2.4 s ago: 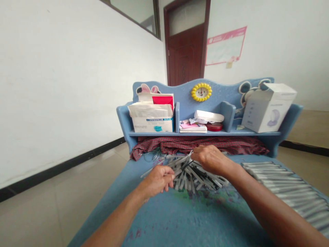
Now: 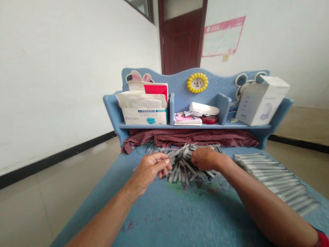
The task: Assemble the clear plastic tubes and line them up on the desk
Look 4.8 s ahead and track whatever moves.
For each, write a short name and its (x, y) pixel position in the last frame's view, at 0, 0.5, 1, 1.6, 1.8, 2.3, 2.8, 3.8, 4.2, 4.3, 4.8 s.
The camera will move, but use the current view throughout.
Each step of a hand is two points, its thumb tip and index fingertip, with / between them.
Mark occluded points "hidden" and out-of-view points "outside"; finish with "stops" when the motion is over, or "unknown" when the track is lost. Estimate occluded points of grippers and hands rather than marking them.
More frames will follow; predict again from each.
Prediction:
clear plastic pen tube: (171, 158) (170, 160) (171, 161) (166, 163) (167, 162) (169, 165) stops
left hand: (170, 161)/(172, 161) (172, 163)/(172, 164) (172, 164)/(172, 165) (172, 162)/(172, 167) (172, 163)/(173, 168) (174, 166)/(174, 167) stops
right hand: (200, 163)/(197, 165) (202, 165)/(199, 164) (201, 163)/(199, 165) (181, 159)/(180, 159) (182, 156)/(181, 155) (181, 161)/(185, 159) (182, 163)/(182, 163) (181, 163)/(185, 164) (179, 160)/(186, 163) (179, 160)/(188, 164) (178, 162)/(187, 167)

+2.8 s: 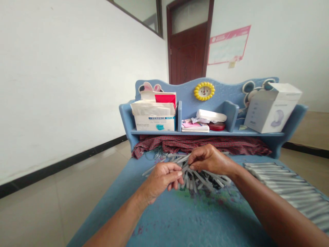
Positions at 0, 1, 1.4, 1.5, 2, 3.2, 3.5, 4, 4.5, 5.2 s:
clear plastic pen tube: (179, 172) (179, 170) (180, 169) (180, 169) (180, 170) (176, 171) (176, 169) (167, 169) (165, 166) (158, 156)
left hand: (184, 173)/(184, 176) (183, 174)/(183, 177) (182, 172)/(182, 176) (182, 172)/(182, 176) (183, 173)/(183, 175) (180, 177)/(180, 179) (179, 177)/(178, 181) (173, 164)/(170, 166) (171, 161)/(168, 164) (157, 152)/(156, 153)
right hand: (191, 169)/(191, 169) (190, 169)/(194, 170) (189, 166)/(195, 170) (188, 165)/(197, 171) (188, 168)/(196, 173) (186, 166)/(196, 174) (184, 165)/(194, 174) (188, 184)/(185, 186) (183, 191)/(181, 192) (181, 168)/(184, 165)

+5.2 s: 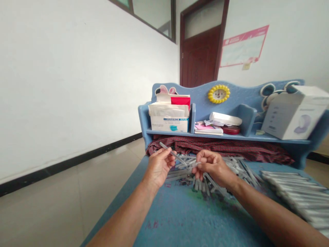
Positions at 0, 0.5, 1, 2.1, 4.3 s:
left hand: (172, 150)/(171, 151) (174, 151)/(172, 152) (177, 152)/(176, 151) (177, 149)/(176, 149) (201, 169)/(194, 180)
right hand: (197, 166)/(199, 163) (191, 166)/(190, 162) (189, 167)/(190, 169) (187, 173)/(188, 172) (308, 172)/(302, 175)

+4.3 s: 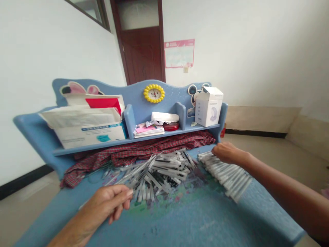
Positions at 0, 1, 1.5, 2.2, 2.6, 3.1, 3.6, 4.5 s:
clear plastic pen tube: hidden (155, 188) (150, 191) (141, 195) (134, 181) (115, 190) (113, 187) (121, 191)
thin pen refill: hidden hidden hidden hidden hidden hidden (144, 169) (139, 174)
left hand: (135, 189)/(129, 206) (134, 195)/(128, 207) (129, 195)/(125, 206) (136, 200)/(139, 189) (127, 193)/(131, 193) (120, 192)/(123, 194) (116, 192)/(120, 194) (124, 197)/(128, 197)
right hand: (220, 152)/(218, 155) (191, 177)/(192, 177) unknown

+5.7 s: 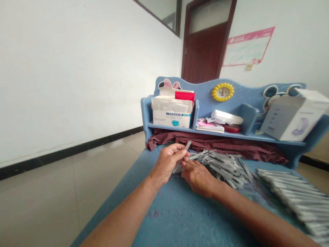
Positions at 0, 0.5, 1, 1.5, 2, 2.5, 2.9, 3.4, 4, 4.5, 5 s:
clear plastic pen tube: (182, 156) (196, 162) (197, 163) (197, 166) (198, 168) (197, 168) (198, 168) (197, 167) (197, 168) (197, 165) (198, 165)
small pen tip: hidden (210, 161) (209, 162) (208, 166) (208, 168) (208, 168) (208, 168) (207, 166) (208, 169) (207, 166) hidden
left hand: (187, 151)/(188, 151) (198, 166)/(198, 164) (198, 169)/(200, 168) (198, 171)/(200, 171) (199, 173)/(200, 173) (199, 173)/(200, 174) (199, 174)/(200, 175) (199, 173)/(200, 173) (199, 174)/(199, 174) (198, 173)/(199, 172) (198, 170)/(201, 169)
right hand: (186, 177)/(184, 179) (211, 162)/(210, 162) (212, 163)/(209, 164) (212, 167)/(208, 168) (211, 171)/(208, 171) (210, 169)/(210, 174) (210, 169)/(217, 178) (209, 168)/(216, 177) (210, 171)/(214, 175) (209, 168)/(215, 175) (209, 167)/(214, 174)

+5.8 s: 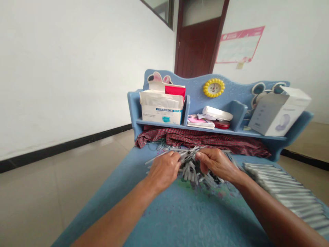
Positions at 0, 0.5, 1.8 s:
clear plastic pen tube: (180, 159) (174, 153) (185, 157)
left hand: (180, 163)/(179, 165) (179, 153)/(177, 156) (188, 156)/(187, 157)
right hand: (196, 156)/(203, 169) (207, 169)/(205, 171) (204, 179)/(205, 179)

